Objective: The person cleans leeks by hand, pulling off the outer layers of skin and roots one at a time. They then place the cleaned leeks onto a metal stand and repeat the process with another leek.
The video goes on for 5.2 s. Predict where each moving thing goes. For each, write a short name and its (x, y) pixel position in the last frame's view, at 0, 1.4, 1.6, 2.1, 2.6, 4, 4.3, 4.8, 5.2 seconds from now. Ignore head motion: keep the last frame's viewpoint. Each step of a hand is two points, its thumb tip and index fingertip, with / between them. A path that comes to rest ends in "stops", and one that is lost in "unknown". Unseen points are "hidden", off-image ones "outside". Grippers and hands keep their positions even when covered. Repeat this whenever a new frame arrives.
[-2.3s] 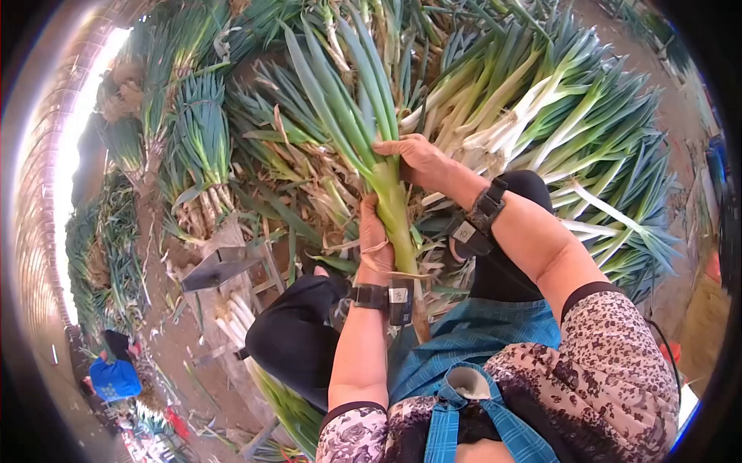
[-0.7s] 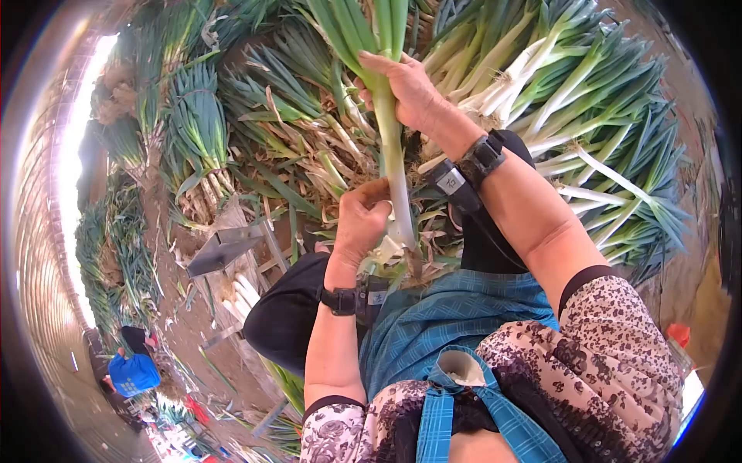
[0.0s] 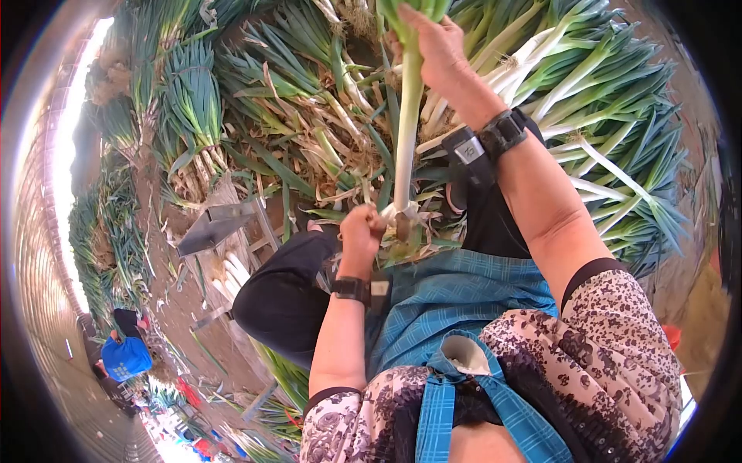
leek with green leaves: (412, 81) (585, 24) (574, 59) stops
leek with long green leaves: hidden (341, 61) (341, 61) (317, 97) (336, 167) (367, 130) (369, 143) (372, 144) (380, 118)
left hand: (368, 207)/(371, 210) (376, 250)/(366, 252) (398, 253)/(381, 241) (368, 230)/(353, 202) (333, 152)/(344, 153) (353, 151)/(356, 152) (364, 142)/(376, 137) (372, 165)/(375, 167) (402, 226)/(399, 235)
right hand: (399, 5)/(403, 11) (592, 1)/outside outside (345, 142)/(357, 135) (391, 271)/(407, 258) (339, 86)/(337, 97) (340, 110)/(350, 115) (339, 109)/(349, 117) (349, 80)/(345, 88)

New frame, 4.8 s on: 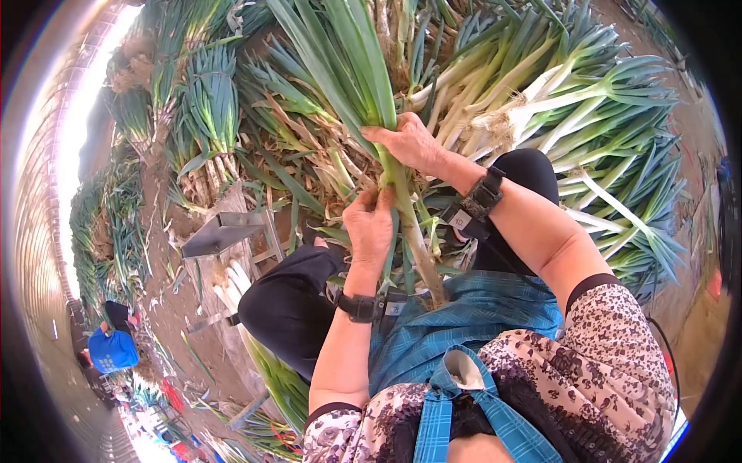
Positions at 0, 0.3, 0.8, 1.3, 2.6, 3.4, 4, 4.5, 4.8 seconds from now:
leek with long green leaves: (392, 168) (398, 144) (403, 127) (407, 129) (589, 96) (578, 97) stops
leek with curved stalk: hidden hidden hidden hidden (358, 86) (346, 89) (341, 169) (371, 190) (347, 189)
left hand: (390, 187)/(392, 189) (409, 249)/(406, 258) (402, 210)/(409, 205) (406, 219)/(415, 226) (384, 266)/(370, 245) (381, 243)/(373, 221) (345, 160)/(350, 166) (345, 173)/(363, 179) (332, 161)/(345, 171)
right hand: (366, 131)/(373, 140) (377, 105)/(372, 112) (389, 86)/(386, 90) (397, 85)/(398, 82) (608, 77)/(621, 80) (371, 144)/(377, 134) (375, 267)/(398, 266) (364, 163)/(362, 182) (345, 169)/(352, 175)

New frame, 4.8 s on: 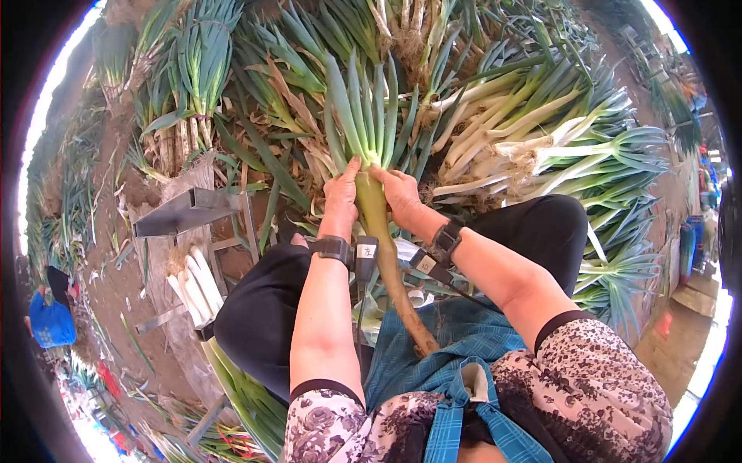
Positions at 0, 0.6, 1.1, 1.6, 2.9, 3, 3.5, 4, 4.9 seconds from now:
leek with curved stalk: (370, 191) (376, 166) (349, 172) (358, 195) (449, 118) (455, 113) (470, 112) (482, 105) (491, 121)
left hand: (356, 154)/(363, 168) (331, 125)/(346, 138) (348, 114)/(351, 118) (376, 175)/(386, 175) (443, 171)/(451, 174) (406, 188)/(419, 187) (462, 246)/(471, 227) (439, 259)/(429, 213) (420, 378)/(424, 382)
right hand: (371, 168)/(373, 176) (389, 142)/(380, 154) (369, 151)/(364, 170) (414, 192)/(420, 206) (547, 80)/(531, 83) (551, 79)/(536, 83) (553, 84)/(545, 87) (581, 85)/(567, 87) (534, 100)/(535, 94)

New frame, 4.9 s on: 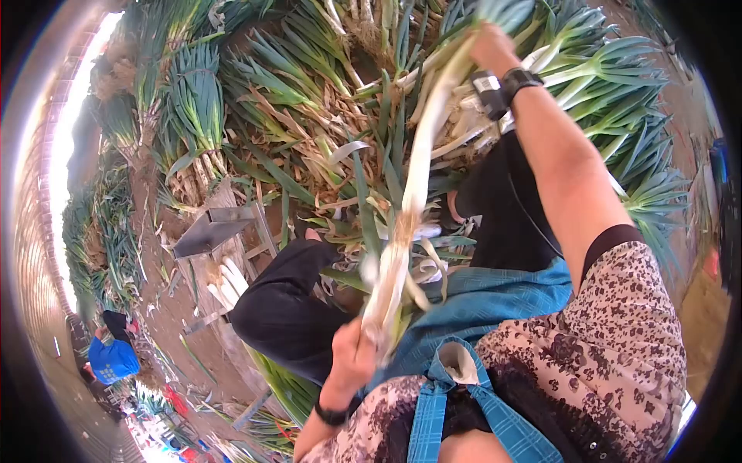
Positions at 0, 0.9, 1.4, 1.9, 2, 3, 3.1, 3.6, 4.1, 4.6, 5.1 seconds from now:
leek with curved stalk: (450, 79) (556, 36) stops
leek with a bent leaf: hidden (309, 113) (312, 127) (319, 149) (325, 177) (337, 176) (350, 168) (384, 101) (404, 99) (397, 96) (387, 109)
left hand: (370, 327)/(383, 334) (367, 233)/(353, 209) (354, 214)/(342, 191) (331, 162)/(335, 173) (330, 160)/(337, 166) (319, 161)/(334, 159) (330, 162)/(346, 163) (366, 207)/(323, 193) (393, 197)/(395, 188) (392, 129)/(386, 128) (386, 125)/(391, 129)
right hand: (470, 44)/(471, 37) (350, 124)/(352, 121) (343, 170)/(352, 169) (365, 209)/(377, 205) (374, 271)/(394, 253) (409, 232)/(429, 219) (375, 147)/(395, 144) (365, 82)/(370, 84) (372, 62)/(395, 62) (388, 45)/(375, 58) (367, 82)/(372, 78)

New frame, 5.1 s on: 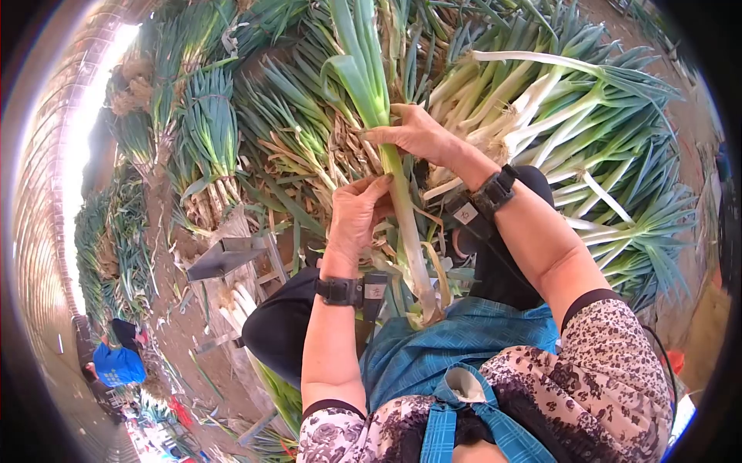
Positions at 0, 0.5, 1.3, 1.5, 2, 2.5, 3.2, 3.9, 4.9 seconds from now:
leek with a bent leaf: (390, 156) (381, 178) (248, 257) (297, 254) (362, 219) (377, 213) (369, 224) (393, 194) (412, 161)
left hand: (387, 176)/(393, 177) (386, 184)/(390, 185) (321, 170)/(325, 168) (318, 183)/(322, 179) (365, 197)/(368, 186) (380, 208)/(379, 208) (382, 227)/(395, 219) (403, 207)/(378, 199) (393, 250)/(390, 250)
right hand: (368, 133)/(374, 125) (368, 146)/(373, 153) (345, 176)/(350, 182) (350, 189)/(352, 195) (348, 177)/(348, 186) (352, 191)/(373, 186) (351, 187)/(347, 192) (364, 152)/(371, 146) (382, 102)/(399, 99)

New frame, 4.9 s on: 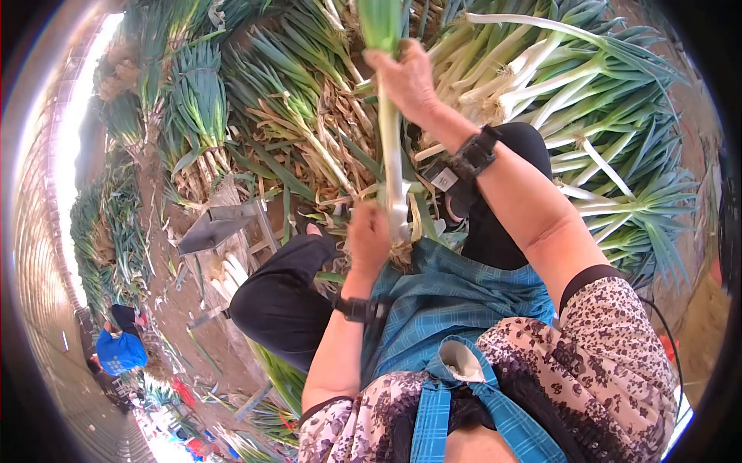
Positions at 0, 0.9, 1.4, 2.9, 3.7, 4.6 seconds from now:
leek with a bent leaf: (387, 98) (436, 91) (430, 100) (551, 31) (410, 46) hidden
leek with dry outer leaves: (311, 139) (311, 139) (311, 139) (311, 139) (298, 139) (278, 161)
left hand: (381, 209)/(377, 209) (398, 270)/(399, 267) (419, 205)/(411, 194) (346, 264)/(325, 252) (312, 192)/(290, 176) (259, 159)/(270, 158)
right hand: (365, 54)/(384, 52) (471, 8)/(467, 16) (469, 12)/(469, 27) outside (340, 195)/(350, 197) (274, 158)/(281, 166)

